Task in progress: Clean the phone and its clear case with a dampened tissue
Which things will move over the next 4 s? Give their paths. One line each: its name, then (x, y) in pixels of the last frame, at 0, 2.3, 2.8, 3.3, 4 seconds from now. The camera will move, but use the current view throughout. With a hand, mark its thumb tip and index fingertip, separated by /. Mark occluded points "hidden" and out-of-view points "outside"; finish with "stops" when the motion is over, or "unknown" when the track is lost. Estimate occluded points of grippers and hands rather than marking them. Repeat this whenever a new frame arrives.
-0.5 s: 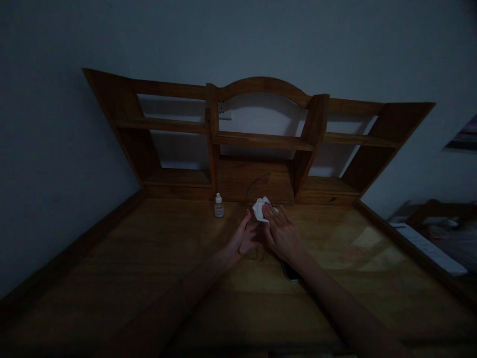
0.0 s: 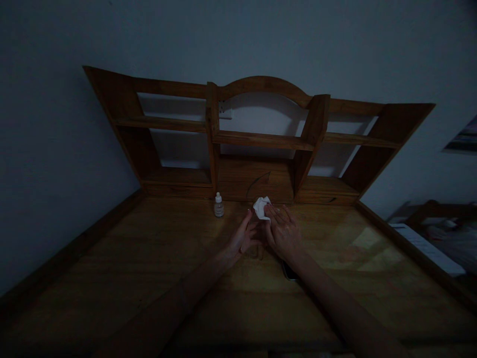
clear phone case: (256, 234) (253, 228) (249, 221) (246, 216) (241, 215)
white tissue: (262, 208) (265, 205) (261, 210) (253, 220) (250, 236)
left hand: (250, 211)/(267, 217) (248, 209)/(254, 201) (250, 210)/(255, 200) (239, 204)/(244, 195) (231, 200)/(237, 193)
right hand: (268, 223)/(264, 209) (271, 220)/(264, 203) (264, 230)/(255, 209) (259, 239)/(247, 218) (257, 242)/(244, 225)

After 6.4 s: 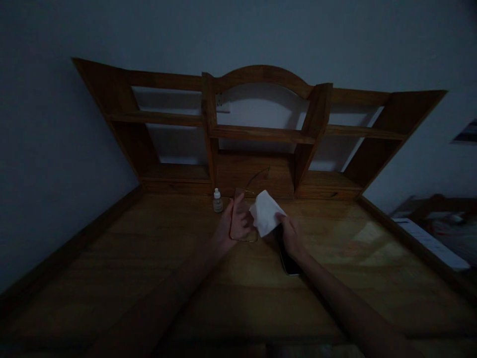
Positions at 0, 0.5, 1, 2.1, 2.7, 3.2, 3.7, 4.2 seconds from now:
clear phone case: (244, 216) (250, 222) (244, 214) (253, 232) (251, 224) (249, 219) (245, 216) (245, 216)
white tissue: (266, 213) (248, 215) (242, 227) (258, 207) (254, 209) (242, 221) (241, 226) (269, 218)
left hand: (234, 199)/(244, 195) (243, 204)/(258, 203) (235, 199)/(244, 193) (253, 210)/(265, 208) unknown
right hand: (280, 213)/(270, 218) (257, 235)/(243, 215) (256, 245)/(237, 227) (265, 227)/(255, 207) (260, 230)/(250, 208) (250, 242)/(238, 222) (255, 246)/(237, 229) (285, 211)/(272, 212)

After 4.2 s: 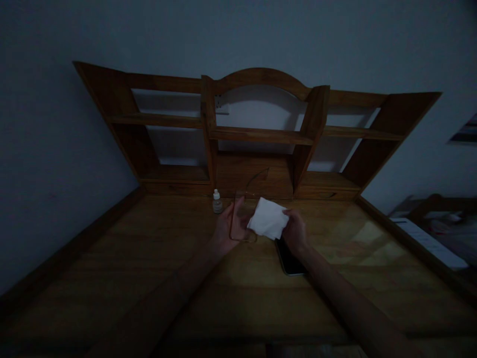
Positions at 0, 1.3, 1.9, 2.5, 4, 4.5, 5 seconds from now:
clear phone case: (244, 217) (253, 217) (249, 211) (255, 218) (249, 213) (253, 224) (253, 220)
white tissue: (268, 219) (268, 206) (251, 211) (251, 208) (255, 211) (270, 197) (268, 197)
left hand: (236, 203)/(248, 198) (251, 214)/(254, 204) (242, 206)/(253, 204) (248, 209)/(259, 206) (240, 203)/(255, 200) (246, 206)/(260, 206) (245, 208)/(260, 206)
right hand: (284, 212)/(271, 213) (277, 215)/(269, 210) (256, 231)/(248, 211) (255, 229)/(248, 207) (265, 227)/(253, 215) (273, 215)/(266, 198) (272, 216)/(265, 198)

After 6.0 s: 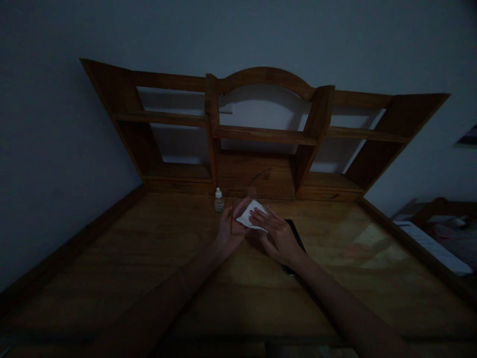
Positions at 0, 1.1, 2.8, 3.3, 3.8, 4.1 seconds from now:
clear phone case: (244, 211) (256, 219) (261, 239) (261, 237) (260, 236) (258, 229)
white tissue: (252, 215) (253, 208) (273, 206) (278, 204) stops
left hand: (236, 207)/(248, 199) (249, 209)/(261, 205) (253, 212)/(275, 224) (253, 211)/(272, 218) (250, 210)/(271, 215) (248, 208)/(267, 210)
right hand: (261, 234)/(249, 221) (260, 229)/(250, 209) (279, 210)/(272, 199) (284, 208)/(275, 214) (286, 206)/(282, 221) (287, 206)/(284, 222)

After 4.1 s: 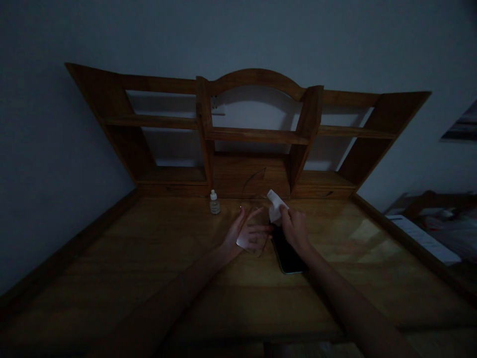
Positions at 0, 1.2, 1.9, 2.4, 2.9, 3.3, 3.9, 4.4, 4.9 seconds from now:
clear phone case: (254, 230) (251, 220) (248, 216) (245, 215) (243, 216) (244, 217) (256, 227) (258, 235) (254, 226)
white tissue: (276, 205) (266, 205) (257, 212) (252, 222) (245, 235) (255, 222) (269, 198) (265, 200) (255, 208)
left hand: (243, 208)/(263, 210) (242, 206)/(255, 204) (237, 206)/(248, 203) (235, 206)/(247, 202) (234, 206)/(244, 202) (236, 207)/(249, 203) (248, 207)/(263, 207) (252, 214)/(264, 213) (248, 210)/(263, 216)
right hand: (282, 205)/(280, 221) (270, 213)/(264, 199) (263, 221)/(254, 208) (261, 231)/(250, 222) (256, 247)/(241, 241) (263, 232)/(250, 221) (275, 211)/(269, 195) (271, 212)/(265, 195) (260, 221)/(252, 205)

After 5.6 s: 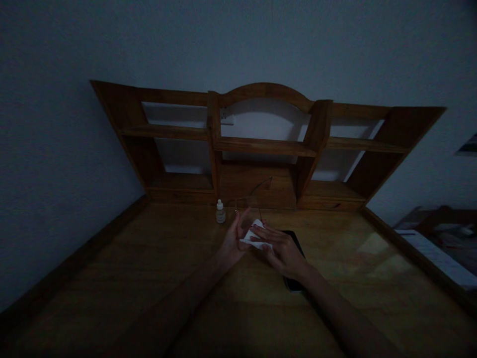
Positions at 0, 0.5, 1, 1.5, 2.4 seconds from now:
clear phone case: (248, 221) (254, 228) (250, 225) (245, 227) (261, 249)
white tissue: (255, 235) (279, 224) (263, 222) (255, 235) (267, 223)
left hand: (241, 213)/(251, 208) (254, 224)/(259, 216) (246, 218)/(253, 215) (240, 218)/(250, 217) (252, 222)/(275, 227)
right hand: (265, 248)/(251, 239) (291, 219)/(284, 229) (268, 235)/(259, 219) (264, 252)/(252, 235) (267, 236)/(259, 220)

